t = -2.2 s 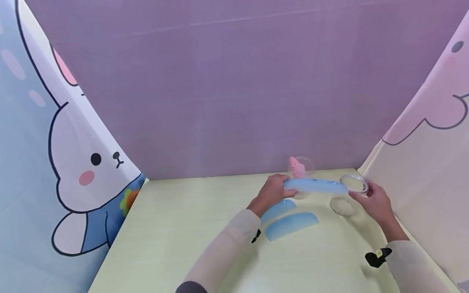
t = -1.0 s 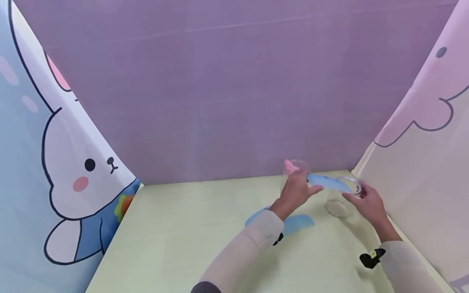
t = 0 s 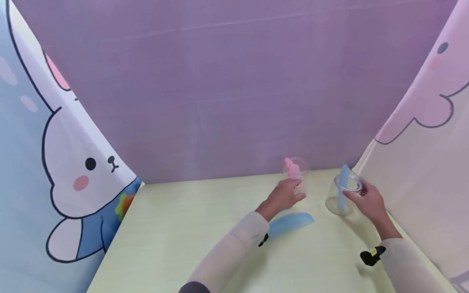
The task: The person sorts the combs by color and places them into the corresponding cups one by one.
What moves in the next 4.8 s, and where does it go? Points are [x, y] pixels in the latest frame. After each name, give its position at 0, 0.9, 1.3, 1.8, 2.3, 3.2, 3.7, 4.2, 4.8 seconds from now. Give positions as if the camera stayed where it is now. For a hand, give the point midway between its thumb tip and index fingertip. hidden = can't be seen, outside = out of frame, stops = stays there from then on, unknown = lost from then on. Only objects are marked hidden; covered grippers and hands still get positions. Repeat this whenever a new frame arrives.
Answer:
blue comb: [258, 214] [258, 214] [258, 214] [268, 214] [268, 215] [266, 211] [268, 209] [271, 205] [283, 197]
left hand: [303, 188] [259, 214] [252, 227] [251, 227] [249, 227] [252, 218] [254, 213] [257, 210] [267, 201]

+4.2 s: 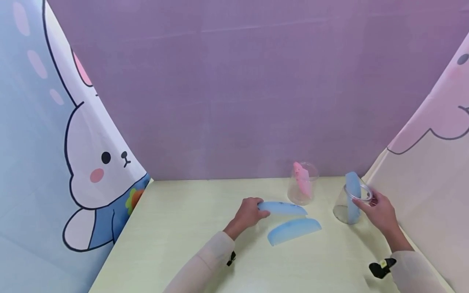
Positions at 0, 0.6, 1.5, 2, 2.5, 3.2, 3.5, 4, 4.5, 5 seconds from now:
blue comb: [282, 208] [293, 200] [313, 189] [328, 186] [335, 185] [349, 179] [349, 177] [351, 196] stops
left hand: [265, 212] [275, 204] [295, 191] [309, 190] [316, 185] [331, 175] [337, 171] [345, 175] [329, 182] [311, 195]

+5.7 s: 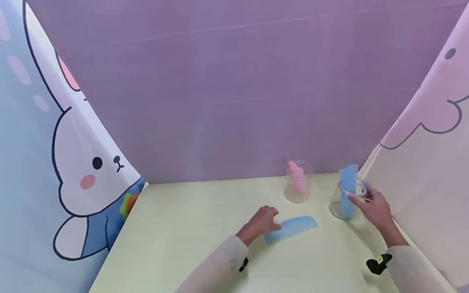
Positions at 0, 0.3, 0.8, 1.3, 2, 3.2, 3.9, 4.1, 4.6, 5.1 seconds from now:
blue comb: [292, 227] [292, 227] [292, 227] [289, 228] [286, 227] [286, 226] [295, 214] [299, 210] [314, 199] [326, 191]
left hand: [278, 221] [275, 228] [270, 241] [269, 241] [266, 236] [270, 231] [278, 217] [283, 213] [296, 204] [309, 196]

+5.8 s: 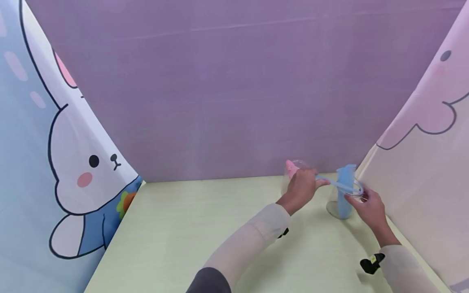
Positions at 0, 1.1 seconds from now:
blue comb: [335, 184] [346, 190]
left hand: [322, 184] [340, 171]

